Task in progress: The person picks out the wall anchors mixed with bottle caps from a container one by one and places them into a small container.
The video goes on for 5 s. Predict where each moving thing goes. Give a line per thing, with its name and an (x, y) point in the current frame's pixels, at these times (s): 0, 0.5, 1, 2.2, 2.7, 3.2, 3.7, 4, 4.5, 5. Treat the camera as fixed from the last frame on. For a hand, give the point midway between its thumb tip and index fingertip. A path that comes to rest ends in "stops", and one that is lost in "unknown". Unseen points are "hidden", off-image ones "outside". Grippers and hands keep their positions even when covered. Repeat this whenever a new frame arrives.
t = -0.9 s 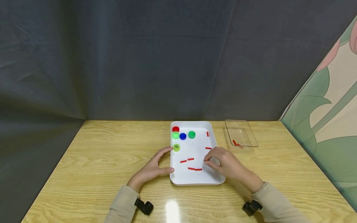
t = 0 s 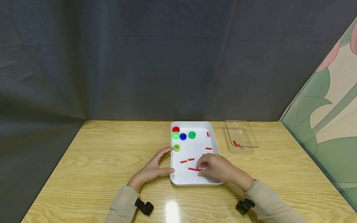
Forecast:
red wall anchor: (199, 170) (199, 170) (198, 170) (200, 165) (205, 159) (213, 153) (222, 149) (227, 149) (236, 147) (240, 144)
right hand: (202, 172) (202, 173) (202, 171) (206, 167) (209, 162) (218, 156) (226, 152) (232, 151) (241, 149) (245, 145)

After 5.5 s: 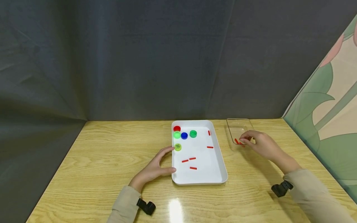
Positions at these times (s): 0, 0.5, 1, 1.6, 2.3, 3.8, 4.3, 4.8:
red wall anchor: (240, 140) (239, 139) (235, 136) stops
right hand: (244, 141) (242, 141) (241, 140) (227, 143) (211, 153) (197, 169) stops

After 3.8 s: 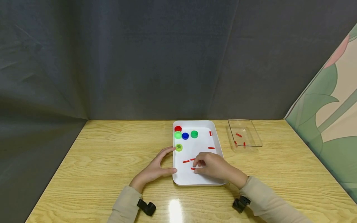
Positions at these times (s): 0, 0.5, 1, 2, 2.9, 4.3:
red wall anchor: (194, 168) (193, 169) (194, 168) (199, 158) (214, 150) (237, 139)
right hand: (198, 170) (198, 170) (199, 169) (204, 160) (219, 153) (242, 141)

